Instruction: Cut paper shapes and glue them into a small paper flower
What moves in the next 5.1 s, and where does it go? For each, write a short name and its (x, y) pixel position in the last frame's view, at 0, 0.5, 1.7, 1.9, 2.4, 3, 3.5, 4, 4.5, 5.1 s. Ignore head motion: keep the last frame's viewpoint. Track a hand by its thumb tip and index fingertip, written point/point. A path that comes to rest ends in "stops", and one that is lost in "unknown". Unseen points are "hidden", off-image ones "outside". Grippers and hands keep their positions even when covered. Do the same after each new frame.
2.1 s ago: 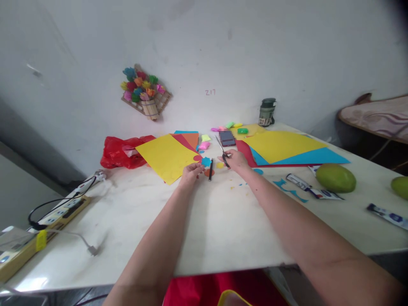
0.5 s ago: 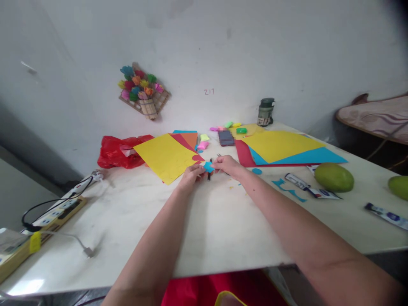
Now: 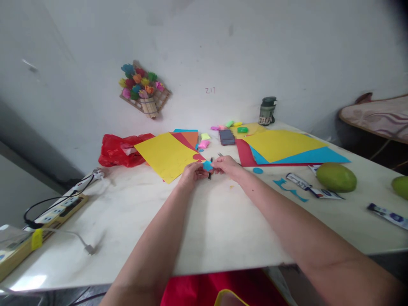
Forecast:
blue paper flower cutout: (208, 166) (207, 170) (203, 180) (203, 180) (203, 181) (204, 180) (204, 170) stops
left hand: (203, 164)/(206, 166) (203, 165)/(204, 166) (198, 175)/(198, 172) (198, 175)/(196, 172) (202, 179)/(196, 172) (203, 180)/(200, 178) (205, 170)/(200, 167) (206, 170)/(202, 171) (204, 167)/(201, 171) (205, 164)/(202, 168)
right hand: (211, 165)/(212, 167) (210, 169)/(211, 169) (210, 174)/(208, 175) (210, 174)/(209, 175) (208, 179)/(207, 176) (209, 179)/(207, 176) (210, 166)/(210, 168) (208, 169)/(208, 171) (222, 157)/(221, 158) (228, 165)/(225, 159)

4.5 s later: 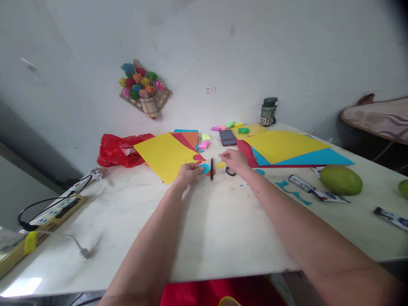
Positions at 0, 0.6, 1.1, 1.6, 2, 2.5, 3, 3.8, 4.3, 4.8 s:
pink clay packet: (205, 145) (205, 145) (205, 145) (205, 145) (205, 145) (205, 145) (205, 145) (204, 142) (201, 148) (206, 163)
black pen: (212, 169) (212, 169) (211, 164) (214, 155) stops
orange paper circle: (209, 173) (209, 173) (211, 169) (212, 166) stops
left hand: (205, 168)/(201, 172) (205, 165)/(202, 169) (201, 163)/(200, 165) (202, 164)/(201, 168) (201, 171)/(201, 164) (210, 168)/(210, 161) (197, 152)/(200, 155) (197, 152)/(198, 154) (199, 150)/(200, 151) (199, 156)/(202, 158)
right hand: (222, 158)/(221, 159) (229, 166)/(226, 160) (210, 177)/(206, 174) (216, 165)/(211, 165) (213, 168)/(211, 164) (210, 162)/(208, 160) (210, 147)/(209, 143) (203, 142)/(205, 140) (205, 146)/(201, 146) (208, 155)/(205, 157)

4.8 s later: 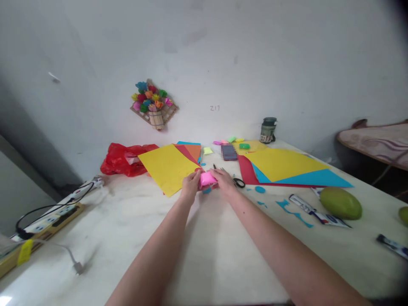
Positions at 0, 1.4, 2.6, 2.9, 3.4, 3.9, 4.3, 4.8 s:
black-handled scissors: (235, 179) (235, 179) (227, 177) (227, 177) (227, 169) (218, 179) (217, 183) (218, 185)
pink clay packet: (208, 178) (204, 180) (202, 181) (202, 181) (196, 178) (193, 179) (196, 183) (197, 185)
left hand: (202, 172)/(204, 173) (193, 172)/(194, 180) (201, 177)/(203, 177) (201, 177)/(202, 176) (199, 178)/(199, 177) (198, 178)/(197, 176) (200, 180)/(201, 177) (201, 181)/(203, 178)
right hand: (210, 171)/(207, 172) (213, 171)/(213, 174) (231, 184)/(230, 179) (233, 185)/(231, 182) (232, 177)/(230, 170) (220, 183)/(217, 183) (220, 187)/(215, 188) (220, 190)/(215, 189)

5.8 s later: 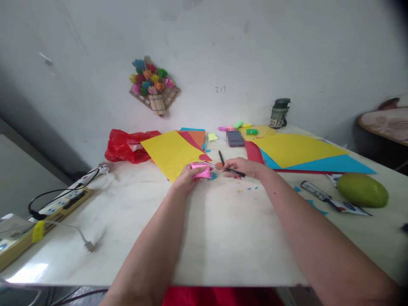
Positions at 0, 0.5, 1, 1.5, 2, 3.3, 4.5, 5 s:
black-handled scissors: (225, 169) (224, 169) (224, 171) (224, 170) (223, 171) (231, 153) (247, 165) (247, 165)
pink clay packet: (201, 171) (202, 171) (202, 171) (203, 172) (203, 172) (206, 171) (206, 163) (206, 163)
left hand: (206, 167)/(209, 166) (207, 167)/(209, 167) (206, 168)/(208, 167) (207, 170)/(207, 167) (207, 170)/(208, 168) (210, 172)/(209, 166) (214, 167)/(211, 159) (213, 167)/(211, 158)
right hand: (224, 174)/(222, 175) (222, 178)/(222, 175) (222, 180)/(222, 175) (222, 178)/(223, 176) (222, 179)/(223, 174) (228, 160)/(233, 159) (220, 163)/(214, 160) (218, 163)/(210, 159)

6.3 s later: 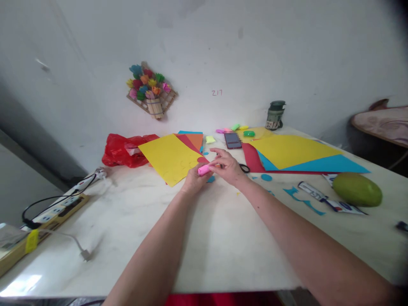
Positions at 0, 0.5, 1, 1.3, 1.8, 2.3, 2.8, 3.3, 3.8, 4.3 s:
black-handled scissors: (244, 167) (244, 167) (244, 167) (244, 167) (244, 167) (244, 167) (238, 165) (234, 163) (228, 155) (228, 166)
left hand: (213, 172)/(211, 167) (212, 171)/(211, 166) (211, 172)/(210, 166) (211, 171)/(209, 163) (213, 172)/(210, 167) (212, 172)/(209, 170) (213, 173)/(209, 165) (210, 169)/(207, 169) (201, 164)/(202, 159) (195, 161)/(200, 168)
right hand: (210, 167)/(208, 166) (213, 166)/(209, 166) (214, 165)/(210, 166) (214, 166)/(208, 162) (211, 168)/(207, 165) (209, 167)/(205, 164) (222, 159)/(217, 157) (234, 169)/(234, 167) (231, 162)/(226, 155) (233, 168)/(229, 174)

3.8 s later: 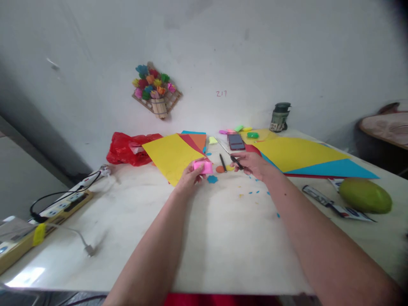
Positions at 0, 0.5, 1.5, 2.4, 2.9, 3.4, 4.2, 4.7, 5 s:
black-handled scissors: (231, 156) (231, 167) (227, 170) (229, 170) (229, 170) (226, 170) (220, 168) stops
pink clay packet: (203, 167) (204, 167) (207, 172) (209, 174) (206, 171) (203, 169) (204, 171) stops
left hand: (204, 165)/(205, 160) (198, 161)/(203, 168) (205, 165)/(208, 169) (208, 170)/(208, 174) (209, 171)/(211, 169) (206, 168)/(208, 166) (207, 170)/(210, 167) stops
right hand: (234, 163)/(229, 156) (236, 169)/(232, 175) (232, 171)/(226, 176) (234, 174)/(230, 177) (231, 173)/(228, 176) (230, 173)/(223, 176) (224, 170)/(217, 173) (222, 171)/(221, 175) (222, 167)/(219, 174)

